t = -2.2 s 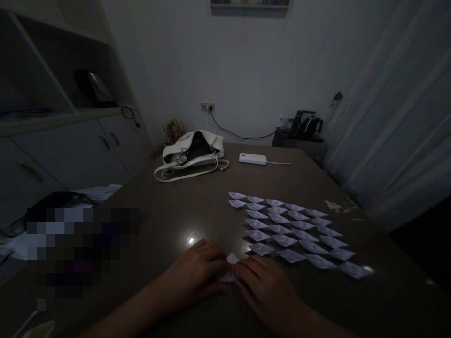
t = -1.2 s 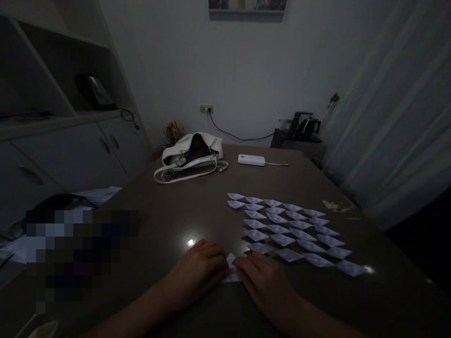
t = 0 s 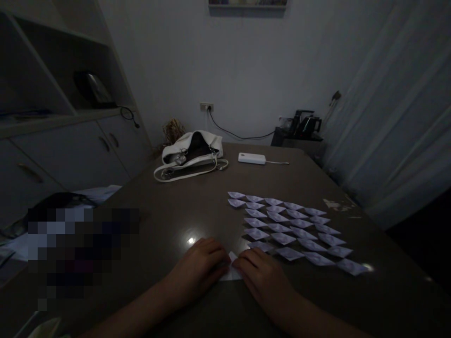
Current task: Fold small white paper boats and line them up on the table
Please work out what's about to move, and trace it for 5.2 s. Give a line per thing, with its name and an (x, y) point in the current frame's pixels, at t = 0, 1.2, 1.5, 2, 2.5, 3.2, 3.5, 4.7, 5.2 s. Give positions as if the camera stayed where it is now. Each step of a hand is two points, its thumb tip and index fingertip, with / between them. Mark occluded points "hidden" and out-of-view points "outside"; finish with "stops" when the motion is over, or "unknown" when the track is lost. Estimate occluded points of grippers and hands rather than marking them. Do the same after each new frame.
right hand: (242, 266)/(234, 268) (244, 270)/(236, 270) (239, 285)/(229, 279) (238, 284)/(230, 276) (240, 281)/(233, 276) (240, 282)/(233, 276) (241, 280)/(236, 278) (246, 276)/(243, 276) (248, 276)/(247, 276)

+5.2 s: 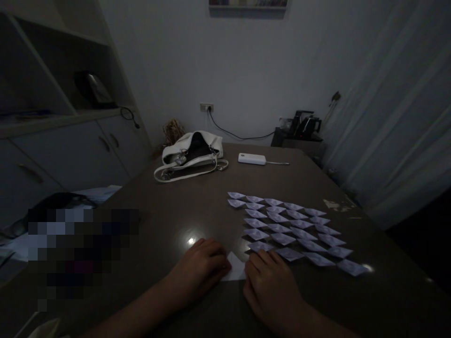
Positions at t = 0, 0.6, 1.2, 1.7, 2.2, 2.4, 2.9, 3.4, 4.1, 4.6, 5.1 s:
left hand: (226, 268)/(230, 271) (226, 268)/(230, 271) (230, 276)/(243, 270) (233, 279)/(242, 274) (226, 275)/(229, 280) (222, 269)/(221, 279) (221, 274)/(213, 284) (224, 270)/(223, 276) (229, 278)/(234, 281) (220, 271)/(221, 280) (213, 262)/(214, 274)

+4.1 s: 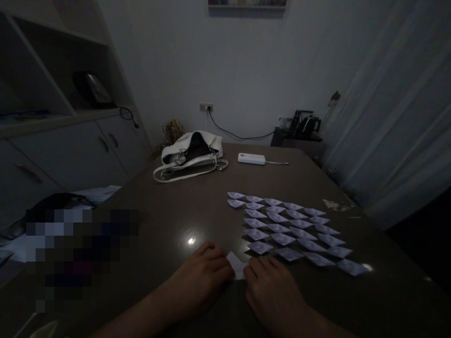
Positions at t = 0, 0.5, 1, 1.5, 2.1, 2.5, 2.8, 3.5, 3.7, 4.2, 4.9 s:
left hand: (229, 278)/(234, 282) (220, 272)/(221, 281) (213, 263)/(214, 275) (223, 271)/(219, 281) (220, 269)/(221, 279) (217, 273)/(225, 276) (223, 267)/(227, 269) (222, 265)/(225, 261) stops
right hand: (251, 278)/(247, 281) (251, 279)/(247, 279) (252, 278)/(247, 279) (248, 279)/(245, 280) (249, 277)/(245, 279) (246, 270)/(242, 271) (243, 265)/(241, 268) (240, 262)/(241, 267) (242, 264)/(241, 266) (241, 275)/(239, 278) (247, 268)/(237, 259)

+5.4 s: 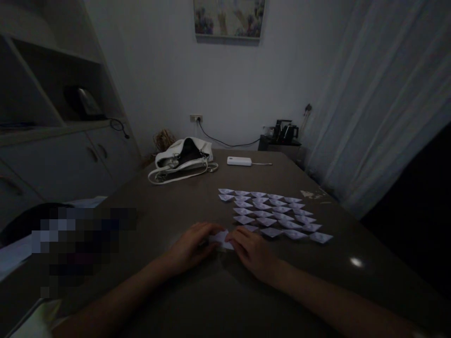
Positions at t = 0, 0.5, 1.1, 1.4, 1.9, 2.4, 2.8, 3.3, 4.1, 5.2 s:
folded white paper: (223, 240) (227, 231) (228, 229) (228, 229) (229, 231) (229, 232) (230, 230) (228, 231) (228, 237) (227, 242)
left hand: (215, 244)/(223, 232) (225, 243)/(226, 233) (224, 236)/(226, 224) (223, 236)/(228, 224) (223, 237)/(229, 226) (223, 234)/(229, 229) (223, 233)/(227, 230) (222, 230)/(229, 225) (225, 236)/(224, 242) (226, 240)/(224, 245)
right hand: (233, 240)/(225, 241) (231, 240)/(227, 235) (232, 236)/(230, 229) (232, 236)/(230, 230) (232, 236)/(230, 229) (232, 233)/(229, 231) (234, 231)/(229, 231) (234, 232)/(230, 228) (232, 233)/(232, 234) (230, 236)/(230, 240)

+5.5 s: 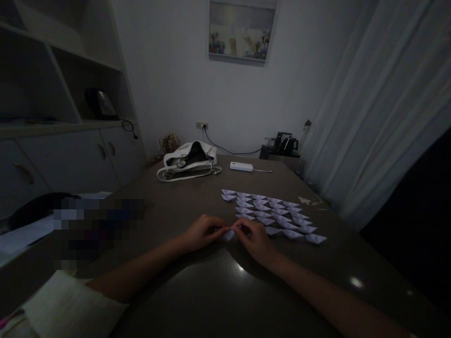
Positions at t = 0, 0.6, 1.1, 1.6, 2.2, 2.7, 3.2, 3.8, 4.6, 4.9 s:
folded white paper: (230, 233) (229, 235) (229, 234) (231, 227) (233, 222) (236, 221) (232, 226) (230, 229) (228, 232) (228, 233)
left hand: (229, 230)/(226, 237) (229, 232)/(226, 237) (227, 230)/(226, 234) (227, 223)/(225, 230) (225, 218)/(222, 230) (228, 228)/(230, 217) (230, 228)/(232, 221) (232, 224)/(233, 228) (231, 227)/(229, 229) (230, 228)/(228, 228)
right hand: (234, 227)/(233, 232) (235, 228)/(236, 235) (235, 228)/(234, 234) (241, 221)/(241, 227) (245, 217)/(245, 222) (246, 215)/(247, 220) (236, 229)/(235, 219) (238, 228)/(235, 229) (231, 229)/(229, 232) (231, 229)/(229, 230)

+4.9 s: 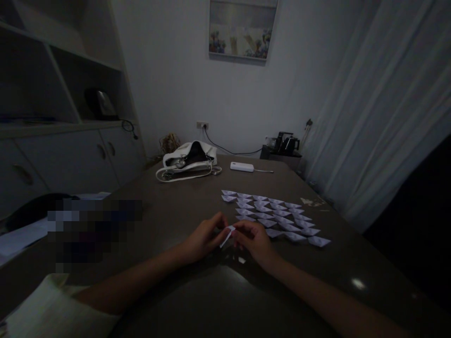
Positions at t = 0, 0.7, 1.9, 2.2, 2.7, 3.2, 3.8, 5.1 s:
folded white paper: (228, 236) (229, 239) (230, 229) (231, 225) (236, 221) (236, 225) (237, 226) (233, 226)
left hand: (230, 231)/(228, 231) (230, 234)/(230, 233) (231, 229)/(231, 230) (228, 224)/(225, 230) (227, 222)/(229, 214) (228, 226)/(231, 219) (228, 223)/(231, 219) (225, 220)/(224, 223)
right hand: (231, 231)/(230, 232) (230, 233)/(231, 234) (240, 225)/(239, 228) (239, 225)/(238, 228) (242, 221)/(242, 227) (242, 223)/(244, 228) stops

